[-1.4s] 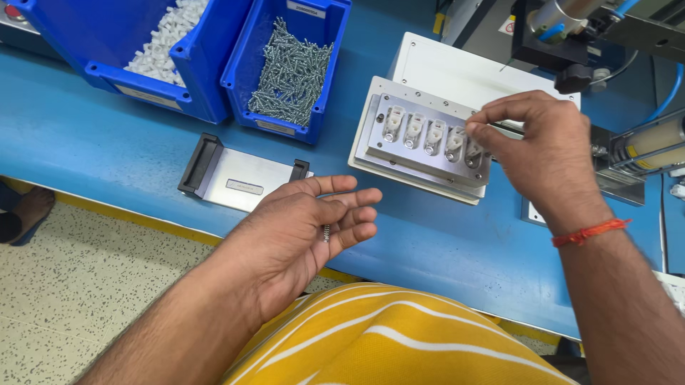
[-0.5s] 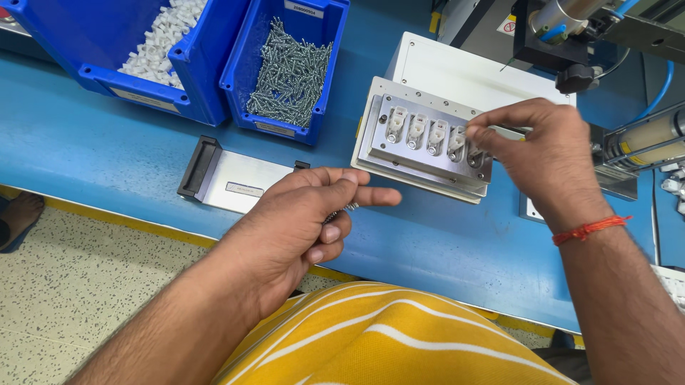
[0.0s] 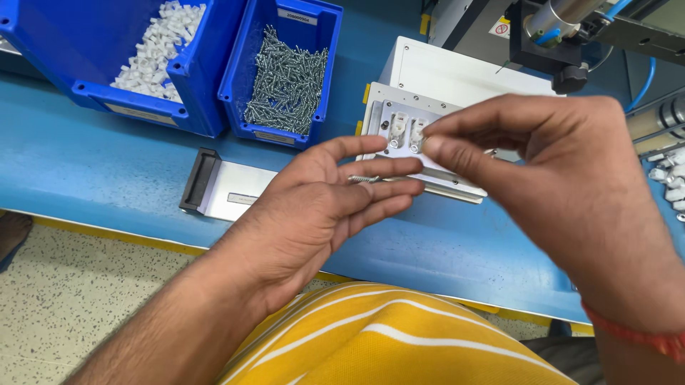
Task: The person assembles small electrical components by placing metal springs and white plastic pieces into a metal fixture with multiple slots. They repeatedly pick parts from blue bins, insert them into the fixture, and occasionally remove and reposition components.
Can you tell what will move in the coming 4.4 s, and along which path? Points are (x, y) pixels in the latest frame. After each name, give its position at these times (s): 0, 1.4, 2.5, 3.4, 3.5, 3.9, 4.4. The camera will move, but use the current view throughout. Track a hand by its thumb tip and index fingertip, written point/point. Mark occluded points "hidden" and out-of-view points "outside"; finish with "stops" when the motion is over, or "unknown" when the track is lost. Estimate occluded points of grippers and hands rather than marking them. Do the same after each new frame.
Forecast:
small bunch of metal springs: (364, 180) (448, 102) (347, 99) (308, 122) (317, 123) (368, 123) hidden
left hand: (379, 182)/(387, 143) (467, 103)/(466, 129) (358, 113)/(353, 111) (300, 130)/(316, 129) (305, 132)/(321, 130) (358, 128)/(369, 128) (349, 110)/(369, 113)
right hand: (446, 157)/(446, 137) (481, 116)/(488, 103) (458, 98)/(468, 94) (448, 135)/(453, 131) (447, 136)/(453, 128) (419, 121)/(418, 111) (431, 103)/(442, 91)

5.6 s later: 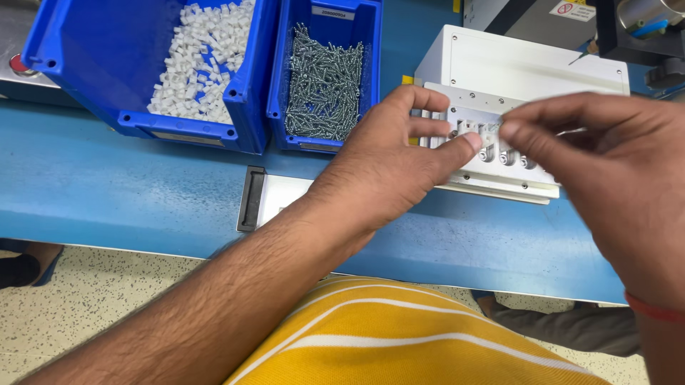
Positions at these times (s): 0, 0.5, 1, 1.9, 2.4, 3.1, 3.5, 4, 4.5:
five-slot metal fixture plate: (506, 144) (506, 144) (505, 146) (352, 176) (288, 205) (297, 205) stops
handful of white plastic pieces: hidden hidden hidden hidden hidden hidden (203, 81) (196, 76) (192, 57)
left hand: (478, 138)/(447, 105) (362, 181)/(366, 183) (312, 173)/(325, 176) (170, 161)/(185, 155) (208, 150)/(212, 135) (254, 119)/(232, 92) (207, 55)/(219, 61) (200, 49)/(226, 53) (178, 39)/(194, 19)
right hand: (508, 132)/(512, 119) (474, 133)/(483, 124) (482, 198)/(495, 115) (353, 231)/(351, 142) (279, 241)/(277, 182) (353, 269)/(357, 238) (357, 266)/(357, 232) (349, 264)/(352, 231) (343, 266)/(341, 227)

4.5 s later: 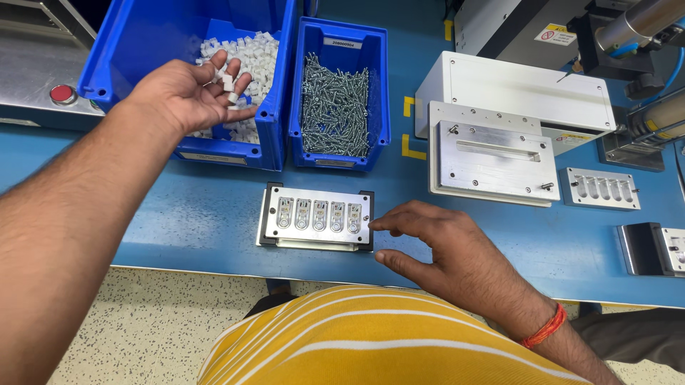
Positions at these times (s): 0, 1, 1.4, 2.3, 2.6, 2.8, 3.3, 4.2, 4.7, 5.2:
handful of white plastic pieces: (227, 83) (316, 149) (304, 176) (255, 231) (265, 226) (281, 211) (320, 200) (269, 234) (269, 222) (279, 208)
left hand: (216, 68)/(231, 51) (308, 122)/(340, 113) (300, 151)/(317, 149) (256, 186)/(268, 221) (265, 186)/(284, 218) (281, 183)/(300, 216) (318, 178)/(324, 215) (282, 219)/(299, 211) (271, 213)/(294, 203) (275, 201)/(295, 205)
right hand: (379, 263)/(373, 229) (330, 161)/(328, 133) (368, 166)/(368, 153) (356, 209)/(355, 207) (353, 208)/(356, 208) (354, 208)/(357, 204) (327, 200)/(323, 193) (337, 208)/(340, 204) stops

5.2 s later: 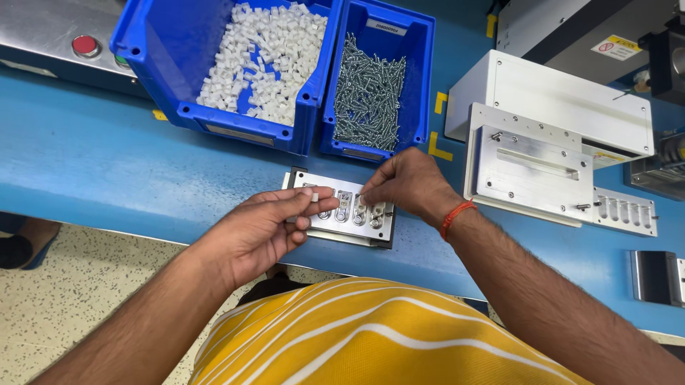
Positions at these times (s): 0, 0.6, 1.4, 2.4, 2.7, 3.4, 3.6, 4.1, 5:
handful of white plastic pieces: (310, 199) (342, 193) (272, 204) hidden hidden (287, 196) (290, 190) (319, 184) hidden
left hand: (309, 191)/(326, 197) (339, 187)/(348, 194) (277, 189)/(292, 191) (303, 183)/(308, 186) (276, 199)/(291, 191) (277, 196)/(285, 191) (281, 190)/(291, 186) (293, 180)/(298, 181) (299, 216)/(295, 187)
right hand: (365, 201)/(367, 196) (349, 201)/(349, 188) (350, 201)/(353, 196) (335, 188)/(335, 178) (332, 193)/(331, 190) (327, 195)/(330, 191) (322, 191)/(325, 181) (319, 186)/(317, 180) (306, 191)/(310, 186)

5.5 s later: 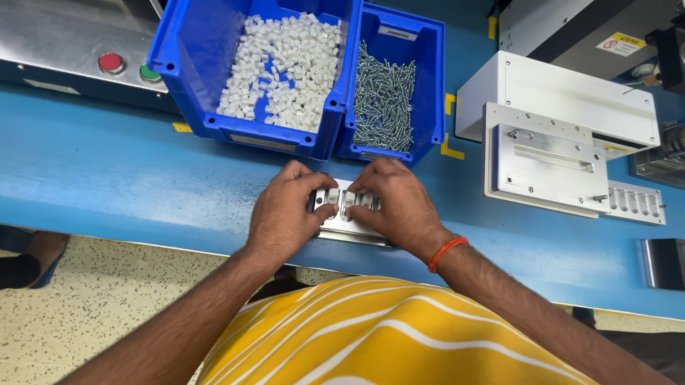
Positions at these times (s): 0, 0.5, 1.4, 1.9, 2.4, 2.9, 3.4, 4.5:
five-slot metal fixture plate: (359, 209) (359, 209) (362, 208) (365, 208) (359, 206) (438, 250) outside outside
bunch of assembled white and metal components: (349, 200) (400, 204) (346, 169) (7, 165) hidden hidden hidden hidden
left hand: (336, 213)/(333, 189) (349, 164)/(345, 180) (325, 165)/(352, 162) outside/(24, 144) unknown
right hand: (349, 214)/(353, 193) (399, 208)/(405, 191) (359, 187)/(354, 154) (354, 216)/(349, 181) (363, 246)/(363, 174) (438, 286)/(444, 219) (637, 303)/(654, 257) (577, 288)/(592, 243)

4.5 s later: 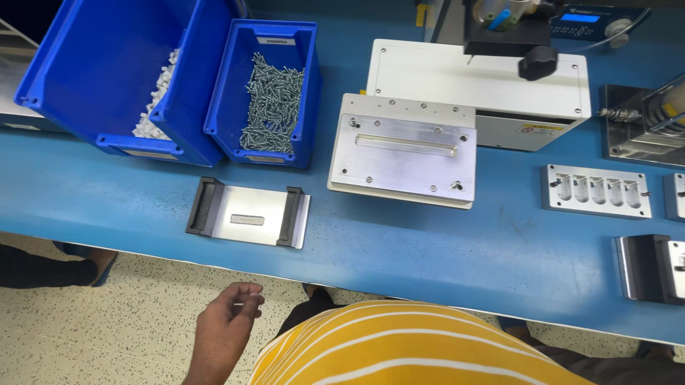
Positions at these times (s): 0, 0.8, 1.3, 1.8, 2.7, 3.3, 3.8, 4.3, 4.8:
five-slot metal fixture plate: (679, 269) (401, 144) (407, 149) stops
small bunch of metal springs: hidden hidden hidden hidden hidden hidden hidden (259, 118) (256, 102)
left hand: (254, 297)/(258, 291) (220, 316)/(229, 313) (233, 329)/(240, 327) (267, 363)/(266, 361) (236, 336)/(237, 339) (268, 118)/(265, 97) (288, 143)/(290, 113) (274, 125)/(277, 114) (249, 86)/(257, 79)
right hand: (477, 292)/(506, 239) (395, 195)/(403, 116) (432, 196)/(454, 112) outside (443, 270)/(456, 224) (407, 278)/(437, 213) stops

